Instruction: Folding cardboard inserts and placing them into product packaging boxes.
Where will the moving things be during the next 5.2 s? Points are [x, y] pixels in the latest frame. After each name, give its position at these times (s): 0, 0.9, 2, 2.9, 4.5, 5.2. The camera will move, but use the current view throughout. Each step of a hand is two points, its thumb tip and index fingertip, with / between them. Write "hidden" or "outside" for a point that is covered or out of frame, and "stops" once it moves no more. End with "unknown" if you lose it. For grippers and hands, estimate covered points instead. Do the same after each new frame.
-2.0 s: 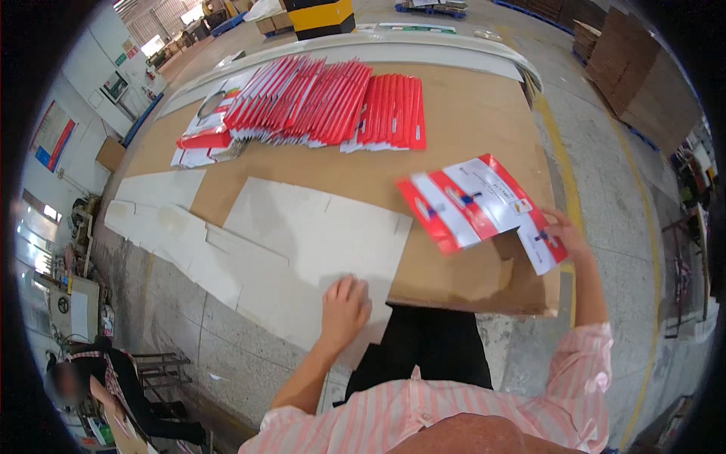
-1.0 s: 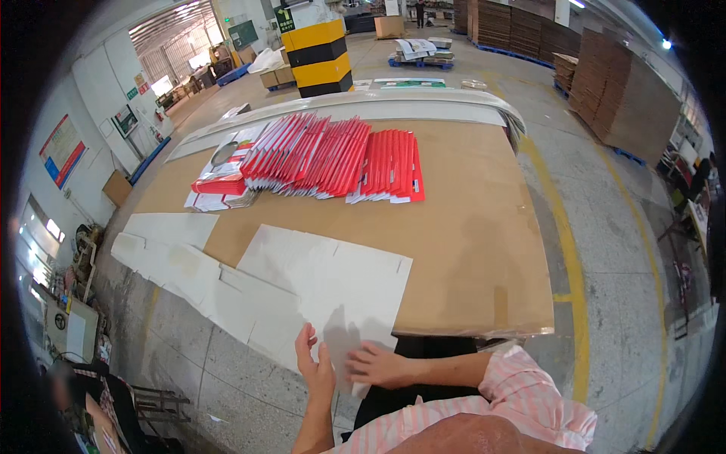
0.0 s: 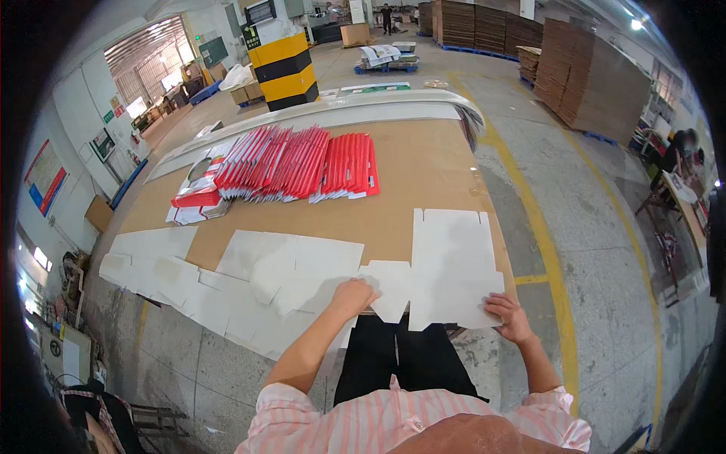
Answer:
red and white printed carton: [414, 276] [427, 261] [408, 262] [405, 263] [410, 260] [438, 237]
left hand: [371, 297]/[366, 293] [415, 293]/[415, 285] [410, 331]/[413, 313] [345, 295]/[337, 295] [381, 300]/[379, 280] [378, 307]/[370, 284]
right hand: [495, 323]/[488, 310] [482, 284]/[489, 265] [443, 292]/[433, 270] [443, 290]/[434, 274] [428, 306]/[429, 285] [470, 288]/[464, 281]

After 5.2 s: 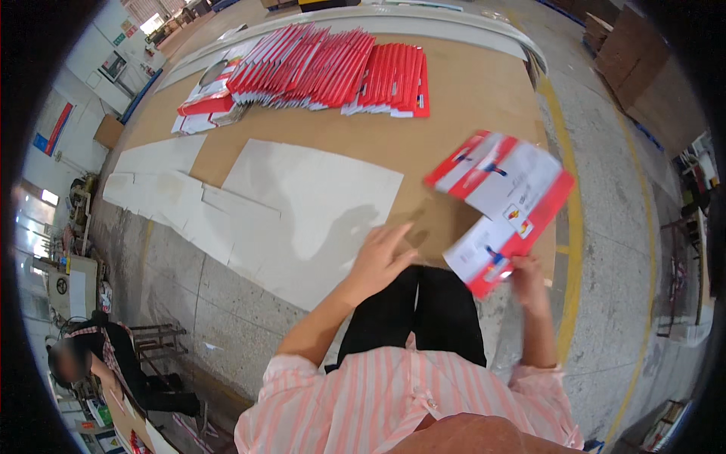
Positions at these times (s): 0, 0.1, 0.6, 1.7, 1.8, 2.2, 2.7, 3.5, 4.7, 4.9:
red and white printed carton: [505, 199] [484, 173] [420, 97] [428, 90] stops
red and white printed carton: [278, 216] [278, 216] [278, 216] [442, 234] [448, 232] [461, 219] [474, 229] [465, 220] [438, 220] [446, 216]
left hand: [411, 257]/[407, 227] [374, 263]/[367, 236] [345, 332]/[343, 292] [383, 263]/[382, 251] [388, 249]/[389, 241] [448, 253]/[448, 243] [415, 244]/[416, 235] [442, 244]/[440, 228] [324, 230]/[319, 216] [336, 241]/[327, 235]
right hand: [513, 257]/[508, 246] [541, 230]/[535, 220] [436, 102]/[439, 100] [523, 290]/[525, 280] [520, 292]/[521, 280] [510, 258]/[526, 238] [543, 270]/[557, 258] [491, 252]/[492, 228] [475, 256]/[469, 232] [474, 256]/[472, 230]

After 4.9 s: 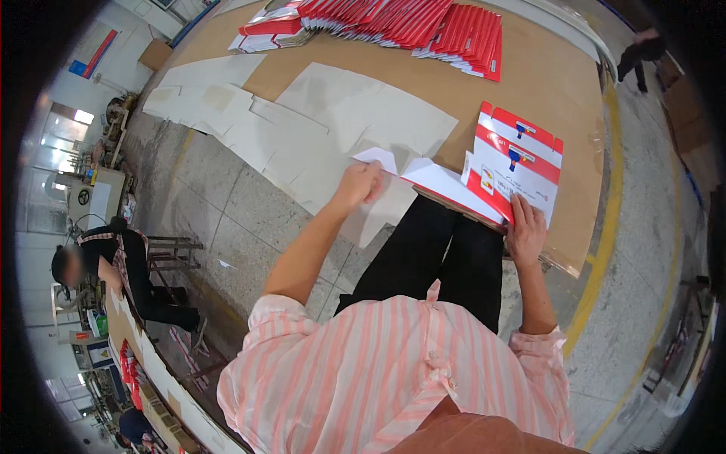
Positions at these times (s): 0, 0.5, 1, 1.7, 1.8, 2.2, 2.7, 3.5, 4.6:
red and white printed carton: [496, 173] [502, 170] [500, 172] [543, 184] [548, 154] [547, 84] [497, 52] stops
red and white printed carton: [318, 125] [318, 125] [318, 125] [318, 125] [318, 125] [318, 125] [335, 124] [486, 184] [505, 188]
left hand: [380, 173]/[372, 166] [436, 200]/[437, 180] [444, 199]/[446, 176] [463, 202]/[471, 178] [427, 194]/[430, 167] [366, 261]/[365, 216] [354, 245]/[355, 220] [409, 201]/[418, 185] [457, 190]/[458, 183]
right hand: [511, 223]/[515, 196] [494, 226]/[501, 202] [487, 227]/[499, 202] [519, 243]/[519, 232] [556, 231]/[556, 216] [564, 108]/[561, 99] [510, 82]/[515, 76] [551, 264]/[557, 252] [565, 255]/[590, 244]

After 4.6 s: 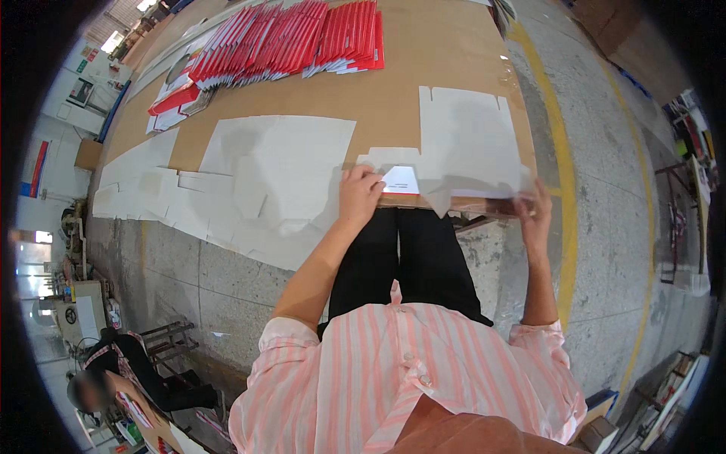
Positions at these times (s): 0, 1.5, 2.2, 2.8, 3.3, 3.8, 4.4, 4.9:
red and white printed carton: [431, 165] [430, 150] [422, 152] [425, 150] [426, 150] [430, 147] [447, 105] [402, 42]
left hand: [385, 186]/[384, 178] [338, 161]/[327, 147] [300, 185]/[294, 174] [331, 178]/[333, 174] [381, 196]/[377, 175] [382, 177]/[389, 159] [350, 208]/[341, 181] [324, 286]/[313, 249]
right hand: [518, 201]/[538, 180] [453, 192]/[451, 165] [459, 191]/[452, 167] [455, 192]/[449, 168] [440, 203]/[441, 177] [439, 200]/[442, 171] [512, 171]/[505, 158] [434, 50]/[434, 46]

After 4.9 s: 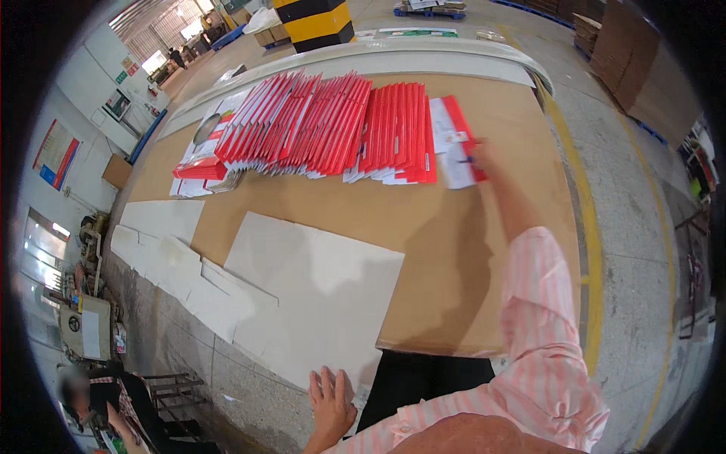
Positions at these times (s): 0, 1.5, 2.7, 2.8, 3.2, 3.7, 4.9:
red and white printed carton: [281, 295] [466, 296] [464, 286] [462, 292] [470, 284] [472, 283] [479, 300]
left hand: [355, 404]/[347, 371] [427, 317]/[420, 308] [480, 347]/[487, 336] [460, 364]/[461, 354] [442, 307]/[431, 294] [394, 314]/[382, 312] [416, 337]/[413, 317]
right hand: [486, 148]/[484, 141] [540, 354]/[541, 338] [502, 323]/[500, 298] [500, 324]/[493, 300] [505, 321]/[499, 299] [495, 328]/[498, 301] [486, 338]/[487, 312]

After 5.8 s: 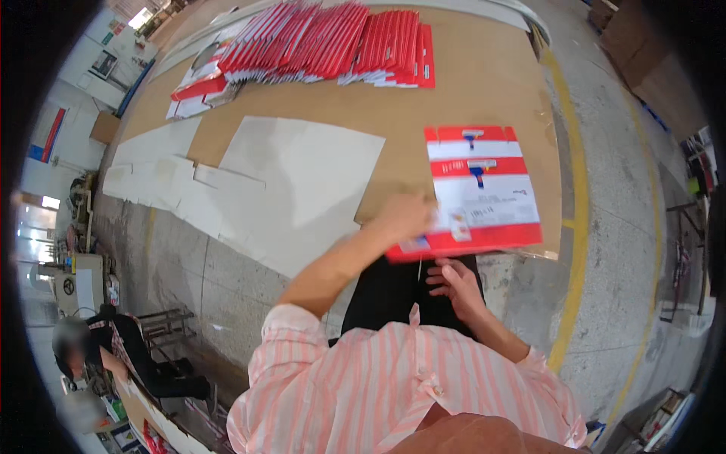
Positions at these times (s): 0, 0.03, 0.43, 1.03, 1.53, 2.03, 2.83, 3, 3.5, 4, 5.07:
red and white printed carton: [476, 195] [486, 201] [486, 155] [429, 52] stops
red and white printed carton: [270, 187] [270, 187] [270, 187] [270, 187] [317, 181] [435, 200] [455, 180] [463, 186] [451, 180] [446, 172] [482, 183]
left hand: [426, 209]/[432, 192] [435, 221]/[441, 204] [340, 252]/[329, 225] [331, 294]/[321, 256] [361, 267]/[363, 251] [389, 232]/[379, 223] [423, 213]/[427, 201] [413, 210]/[416, 202] [458, 252]/[465, 232] [409, 187]/[397, 169] [368, 190]/[363, 180]
right hand: [449, 264]/[448, 255] [452, 265]/[449, 256] [557, 178]/[550, 160] [425, 65]/[431, 65] [396, 251]/[382, 237] [524, 255]/[526, 248] [527, 227]/[547, 209] [543, 237]/[551, 223] [481, 217]/[474, 191] [480, 215]/[475, 191] [512, 228]/[510, 207]

